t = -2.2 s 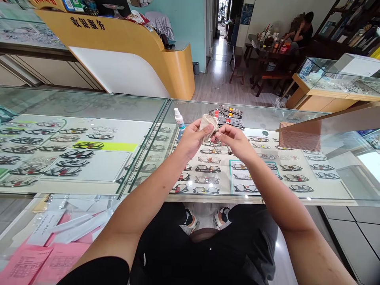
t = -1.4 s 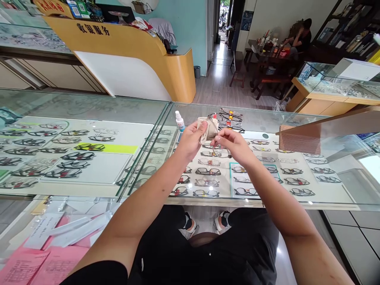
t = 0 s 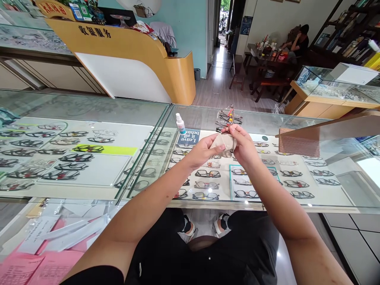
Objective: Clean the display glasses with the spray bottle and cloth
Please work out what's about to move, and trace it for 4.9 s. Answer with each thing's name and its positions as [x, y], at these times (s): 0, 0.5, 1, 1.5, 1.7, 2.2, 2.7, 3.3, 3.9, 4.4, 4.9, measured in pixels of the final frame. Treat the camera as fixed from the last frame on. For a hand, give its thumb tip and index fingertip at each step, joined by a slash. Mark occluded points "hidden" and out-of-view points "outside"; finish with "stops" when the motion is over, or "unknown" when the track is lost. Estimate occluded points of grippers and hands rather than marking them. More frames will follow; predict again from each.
beige cleaning cloth: [224, 143] [219, 145] [219, 146] [220, 146] [221, 144] [216, 143] [218, 144] stops
left hand: [229, 147]/[229, 142] [228, 143]/[225, 142] [222, 136]/[223, 145] [230, 152]/[229, 142] [229, 150]/[229, 140] [226, 140]/[224, 139] [228, 149]/[227, 141] [225, 140]/[226, 140] stops
right hand: [229, 127]/[230, 132] [223, 132]/[225, 136] [223, 133]/[226, 138] [224, 131]/[226, 136] [228, 128]/[229, 134] [223, 133]/[225, 136] [225, 131]/[226, 136] [227, 128]/[229, 134] stops

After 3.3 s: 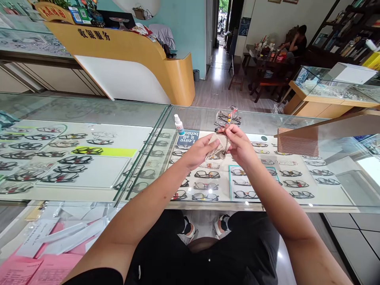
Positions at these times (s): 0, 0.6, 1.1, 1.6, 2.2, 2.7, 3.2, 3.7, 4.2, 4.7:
beige cleaning cloth: [219, 144] [217, 144] [219, 143] [218, 144] [215, 143] [210, 139] [209, 139] [199, 127] hidden hidden
clear-framed glasses: [224, 132] [222, 132] [223, 132] [223, 132] [222, 133] [220, 133] [219, 133] [235, 127] [233, 136] [226, 146]
left hand: [223, 140]/[224, 141] [224, 142]/[223, 139] [224, 143]/[224, 140] [223, 140]/[224, 138] [216, 132]/[223, 135] [217, 131]/[221, 137] [217, 132]/[220, 137] [206, 129]/[202, 134] [204, 132]/[198, 121] [225, 155]/[216, 124]
right hand: [225, 129]/[227, 135] [223, 130]/[225, 135] [226, 129]/[227, 135] [225, 129]/[227, 135] [223, 131]/[225, 136] [221, 134]/[222, 138] [219, 135]/[222, 137] [240, 120]/[237, 128] [235, 128]/[234, 133] [227, 140]/[227, 146]

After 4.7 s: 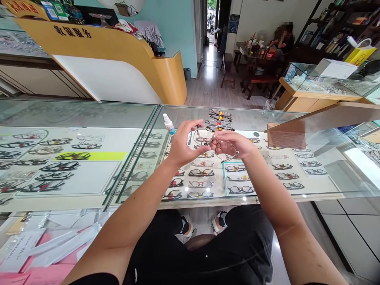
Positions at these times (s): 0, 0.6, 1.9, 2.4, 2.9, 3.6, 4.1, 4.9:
clear-framed glasses: [215, 142] [206, 127] [201, 55] [207, 60] [208, 62] [204, 63] [201, 64] [212, 63]
left hand: [213, 151]/[204, 122] [204, 135]/[189, 115] [200, 75]/[158, 25] [205, 78]/[170, 39] [204, 78]/[174, 44] [204, 77]/[168, 40] [205, 78]/[164, 37] [205, 78]/[183, 55]
right hand: [215, 137]/[215, 143] [229, 117]/[225, 120] [215, 81]/[236, 46] [219, 82]/[242, 40] [219, 82]/[240, 45] [217, 84]/[233, 53] [217, 84]/[229, 57] [219, 78]/[241, 41]

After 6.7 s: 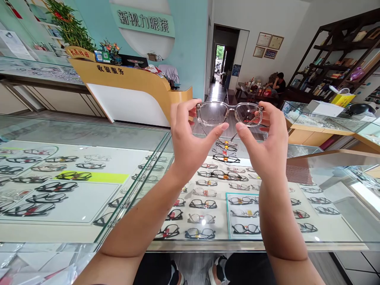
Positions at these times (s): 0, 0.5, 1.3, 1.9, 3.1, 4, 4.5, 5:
clear-framed glasses: [230, 114] [232, 112] [231, 113] [229, 112] [236, 116] [236, 134] stops
left hand: [230, 130]/[203, 102] [228, 131]/[204, 98] [228, 131]/[201, 92] [228, 132]/[197, 93] [227, 128]/[210, 102] [232, 143]/[227, 112] [235, 146]/[227, 114] [234, 144]/[224, 106]
right hand: [238, 128]/[256, 102] [237, 129]/[261, 98] [237, 129]/[261, 97] [265, 111]/[251, 108] [281, 102]/[250, 107] [244, 131]/[242, 137] stops

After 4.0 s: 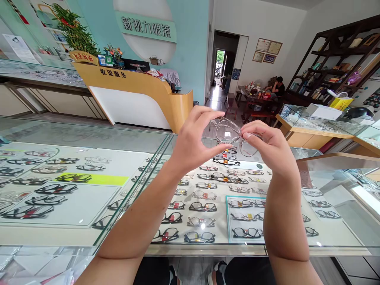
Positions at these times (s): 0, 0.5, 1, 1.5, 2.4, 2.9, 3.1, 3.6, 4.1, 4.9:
clear-framed glasses: [236, 137] [237, 137] [235, 136] [227, 129] [230, 123] [222, 119] [221, 118] [224, 134] [227, 142] [226, 141]
left hand: [232, 146]/[227, 116] [235, 148]/[228, 117] [234, 147]/[224, 110] [230, 141]/[218, 103] [207, 117]/[204, 114] [231, 128]/[226, 134] [228, 128]/[221, 132] [221, 137]/[220, 139] [225, 142]/[223, 145] [224, 142]/[219, 146]
right hand: [244, 135]/[242, 140] [243, 136]/[241, 142] [241, 134]/[240, 142] [233, 133]/[230, 141] [236, 127]/[234, 130] [228, 130]/[223, 131] [224, 134]/[220, 131] [239, 132]/[243, 142] [237, 133]/[241, 127] [230, 135]/[234, 127]

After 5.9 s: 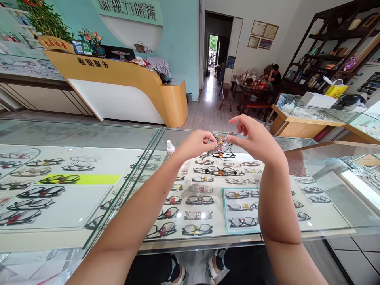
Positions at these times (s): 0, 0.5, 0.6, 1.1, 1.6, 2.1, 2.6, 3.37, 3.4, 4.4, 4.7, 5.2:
clear-framed glasses: [214, 148] [220, 161] [220, 161] [221, 162] [218, 165] [218, 165] [218, 165] [218, 165] [218, 165] [218, 165] hidden hidden
black-framed glasses: [221, 154] [221, 154] [221, 154] [225, 154] [221, 155] [216, 156] [207, 157] [205, 168] [206, 168] [219, 159] [211, 171] [210, 172]
left hand: [216, 146]/[214, 148] [219, 159]/[218, 159] [219, 159]/[218, 160] [218, 158]/[217, 159] [224, 149]/[221, 154] [244, 151]/[219, 174] [201, 154]/[198, 162] [210, 164]/[207, 165] [210, 164]/[207, 165] [204, 161]/[196, 169] [207, 166]/[205, 159] [202, 160]/[203, 158]
right hand: [228, 137]/[229, 127] [224, 139]/[225, 145] [222, 143]/[224, 152] [225, 152]/[223, 152] [223, 152]/[222, 152] [224, 151]/[223, 151] [217, 151]/[213, 149] [211, 160]/[213, 163] [211, 161]/[212, 163] [224, 152]/[227, 154] [216, 163]/[221, 165] [217, 166]/[220, 169]

